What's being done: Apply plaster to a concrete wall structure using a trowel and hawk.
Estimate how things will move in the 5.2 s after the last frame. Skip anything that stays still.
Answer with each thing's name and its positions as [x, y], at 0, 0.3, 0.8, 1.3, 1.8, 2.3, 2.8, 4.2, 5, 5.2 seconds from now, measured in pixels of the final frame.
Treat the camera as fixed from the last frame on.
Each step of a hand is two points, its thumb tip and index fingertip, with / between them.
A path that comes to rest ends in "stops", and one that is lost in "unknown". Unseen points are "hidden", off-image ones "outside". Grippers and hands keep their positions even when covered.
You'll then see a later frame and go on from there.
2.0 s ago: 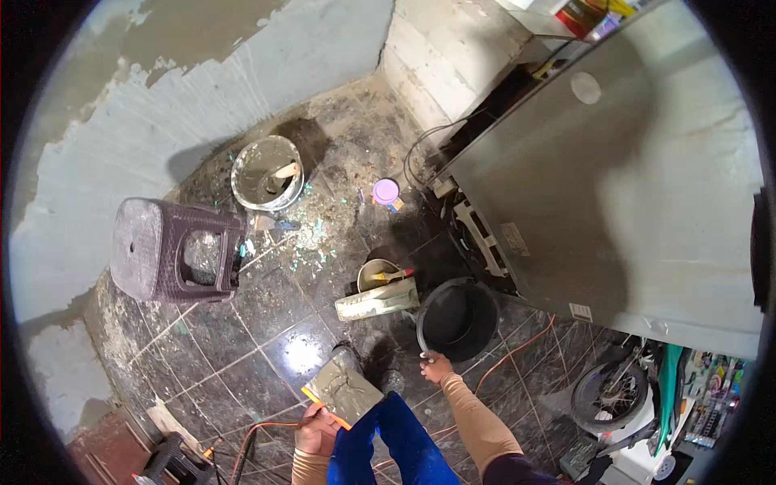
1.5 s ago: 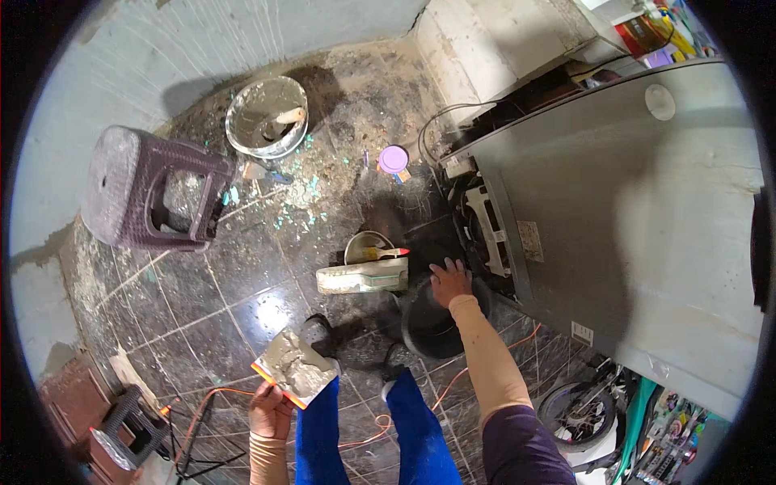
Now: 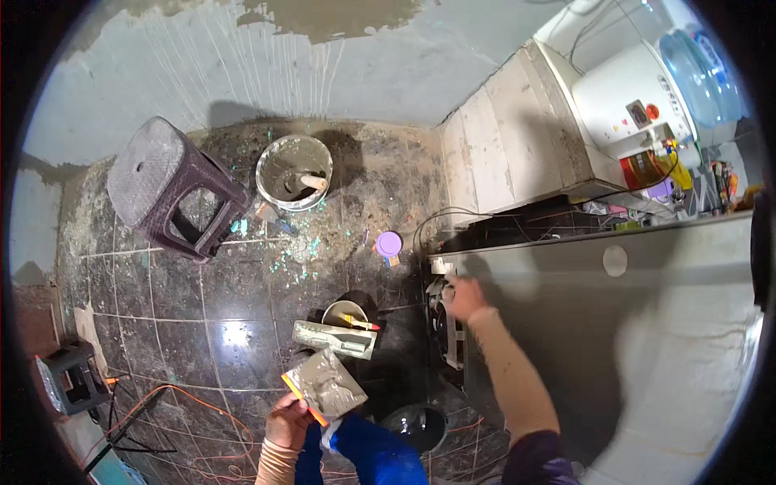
orange-handled wide scraper: [324, 387] [318, 354] [334, 357] [361, 332] [378, 331] [373, 322] [383, 317] [352, 328] [355, 297] [356, 278]
gray refrigerator: [594, 333] [613, 327] [617, 319] [617, 312] [621, 302] [628, 295] [633, 286] [614, 249] stops
left hand: [303, 402]/[306, 392] [303, 377]/[302, 366] [321, 379]/[321, 368] [348, 355]/[348, 341] [364, 351]/[364, 338] [361, 341]/[359, 328] [369, 334]/[370, 323] [342, 349]/[343, 338] [344, 328]/[338, 311] [348, 304]/[346, 292]
right hand: [448, 294]/[449, 278] [487, 266]/[484, 255] [486, 275]/[490, 275] [491, 289]/[492, 274] [508, 288]/[509, 273] [520, 278]/[518, 268] [526, 272]/[525, 266] [448, 313]/[445, 302] [483, 293]/[479, 291] [460, 292]/[456, 291]

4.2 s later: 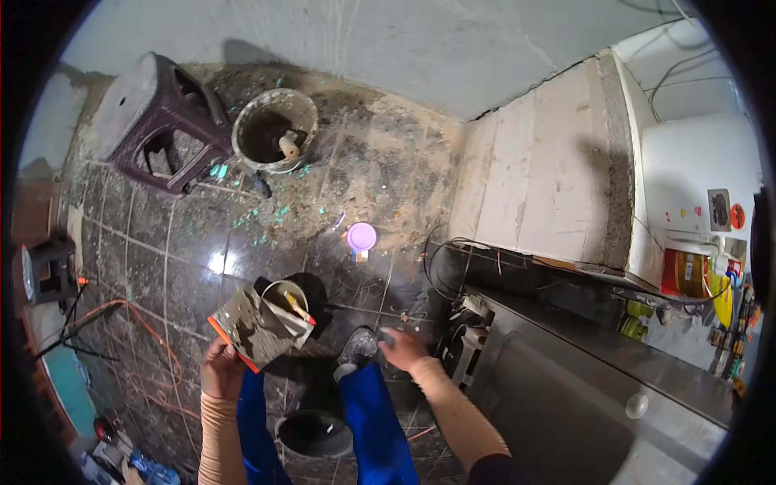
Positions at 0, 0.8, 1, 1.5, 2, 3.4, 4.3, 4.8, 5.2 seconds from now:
orange-handled wide scraper: [250, 329] [187, 318] [197, 256] [202, 215] [212, 238] [260, 191] [283, 174] [271, 188] [270, 191]
wooden-handled pointed trowel: [287, 142] [287, 142] [287, 142] [287, 142] [286, 144] [341, 202] [330, 202] [331, 204] [343, 187]
left hand: [231, 347]/[236, 336] [212, 338]/[213, 317] [233, 311]/[236, 296] [249, 289]/[251, 281] [251, 290]/[252, 283] [270, 210]/[273, 207] [281, 194]/[285, 192] [279, 204]/[281, 204] [275, 209]/[278, 209]
right hand: [384, 343]/[388, 328] [432, 338]/[432, 332] [407, 326]/[406, 321] [308, 174]/[313, 179] [292, 158]/[298, 145] [382, 251]/[372, 216] [382, 246]/[361, 216] [379, 253]/[360, 217] [373, 230]/[362, 197]

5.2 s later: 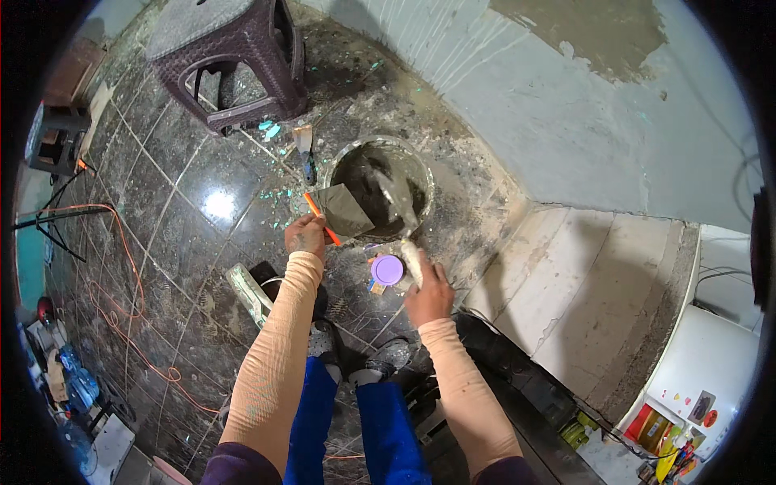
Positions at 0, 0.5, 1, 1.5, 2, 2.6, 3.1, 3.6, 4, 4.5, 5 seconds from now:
orange-handled wide scraper: [338, 212] [279, 202] [249, 287] [285, 311] [283, 298] stops
mortar-coated pale bucket: [378, 189] [378, 189] [378, 189] [378, 189] [378, 189] [378, 189] [378, 189] [378, 189] [378, 189] [374, 194] [382, 210]
wooden-handled pointed trowel: [405, 228] [377, 228] [377, 228] [382, 227] [382, 227] [380, 227] [394, 197] [374, 187] [380, 215] [370, 217] [373, 236]
green-white plastering float: [251, 296] [251, 296] [251, 296] [251, 296] [251, 296] [219, 302] [213, 319] [187, 255] [251, 234] [273, 209] [284, 218]
left hand: [321, 213]/[323, 213] [265, 214]/[268, 210] [240, 300]/[243, 297] [278, 320]/[281, 320] [274, 308]/[275, 307] [275, 326]/[262, 336] [238, 346]/[241, 349] [272, 285]/[273, 285] [325, 253]/[300, 241] [345, 228]/[331, 239] [354, 249]/[329, 250]
right hand: [417, 288]/[422, 251] [389, 270]/[395, 242] [389, 270]/[396, 246] [392, 269]/[401, 248] [389, 267]/[400, 252] [391, 260]/[404, 248] [407, 224]/[416, 209] [391, 212]/[392, 201] [405, 229]/[403, 221] [389, 225]/[390, 218] [391, 248]/[393, 239]

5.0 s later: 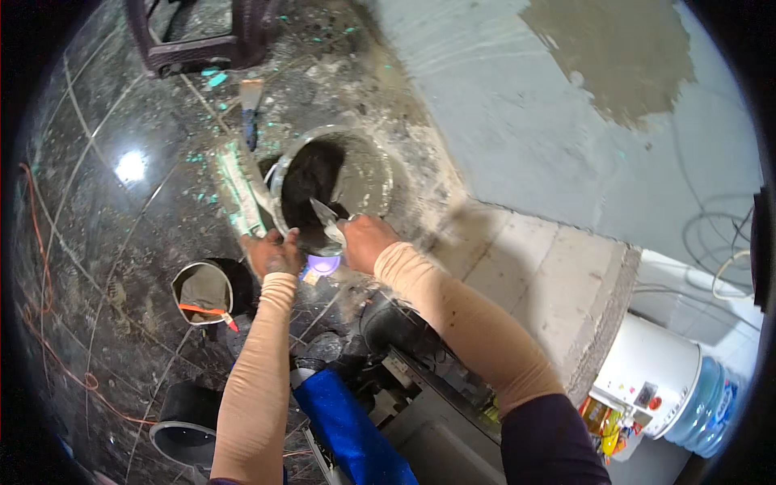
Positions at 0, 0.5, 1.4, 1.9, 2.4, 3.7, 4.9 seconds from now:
mortar-coated pale bucket: [331, 190] [344, 208] [368, 227] [390, 242] [383, 245] [370, 246] [362, 248]
wooden-handled pointed trowel: [330, 222] [346, 236] [384, 226] [403, 233] [394, 247] [383, 256] [351, 272]
green-white plastering float: [246, 194] [263, 193] [304, 199] [333, 203] [320, 210] [185, 254] [194, 293]
left hand: [294, 234]/[264, 233] [299, 246]/[287, 252] [314, 249]/[304, 248] [336, 255]/[328, 254] [336, 262]/[325, 263] [182, 297]/[187, 276] [304, 250]/[295, 227]
right hand: [348, 238]/[349, 228] [361, 261]/[356, 238] [392, 266]/[394, 239] [402, 262]/[402, 254] [392, 278]/[393, 277] [378, 287]/[383, 280] [368, 295]/[361, 282]

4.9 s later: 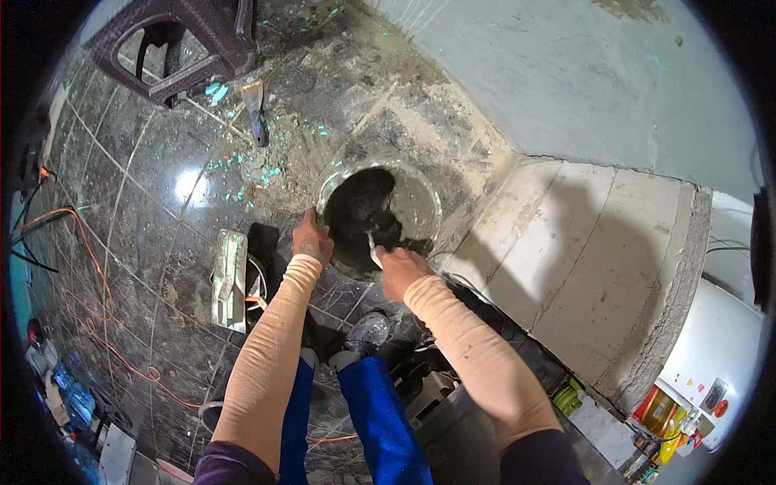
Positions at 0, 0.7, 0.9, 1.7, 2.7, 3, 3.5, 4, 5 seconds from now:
mortar-coated pale bucket: [380, 219] [336, 248] [291, 286] outside outside outside outside outside outside
wooden-handled pointed trowel: [373, 246] [338, 228] [275, 347] outside hidden outside outside outside outside
left hand: [326, 230]/[315, 208] [311, 312]/[306, 287] [285, 372]/[274, 334] outside outside outside outside outside outside
right hand: [393, 270]/[387, 256] [363, 279]/[363, 261] [324, 390]/[323, 377] outside unknown

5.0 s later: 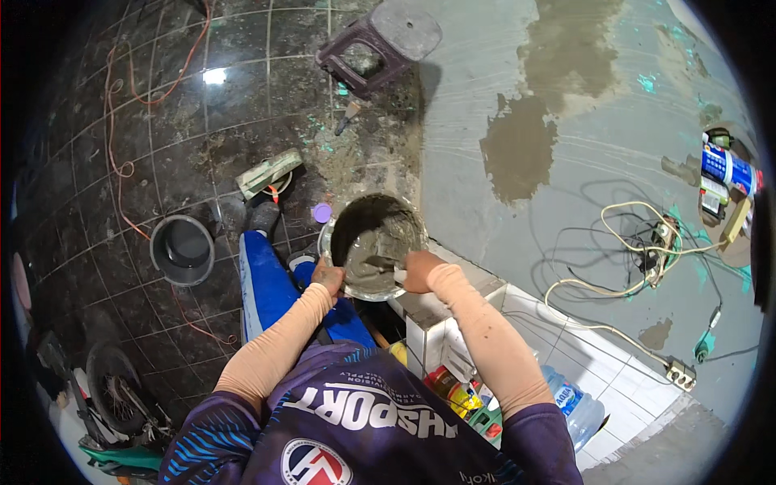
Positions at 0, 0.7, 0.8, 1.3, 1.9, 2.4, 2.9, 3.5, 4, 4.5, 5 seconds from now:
mortar-coated pale bucket: [373, 246] [386, 277] [382, 278] [377, 274] [379, 255] [375, 247] [372, 242] [373, 250] [371, 247] [366, 249] [363, 234]
wooden-handled pointed trowel: [388, 267] [374, 286] [374, 286] [389, 268] [388, 268] [361, 260] [358, 265] [380, 265] [383, 245] [372, 262] [384, 255]
left hand: [344, 270]/[341, 253] [351, 289]/[348, 266] [347, 291]/[345, 268] [342, 285]/[341, 259] [338, 276]/[341, 253] [333, 268]/[337, 247] [332, 265]/[336, 241] [333, 272]/[336, 251] [330, 271]/[333, 246] [326, 268]/[329, 242] [322, 253]/[319, 221]
right hand: [408, 281]/[411, 273] [385, 318]/[387, 311] [385, 316]/[386, 309] [406, 290]/[405, 282] [406, 292]/[408, 284] [377, 285]/[373, 273] [379, 292]/[376, 281] [399, 288]/[394, 277] [394, 278]/[392, 269] [386, 290]/[381, 272] [386, 286]/[385, 270]

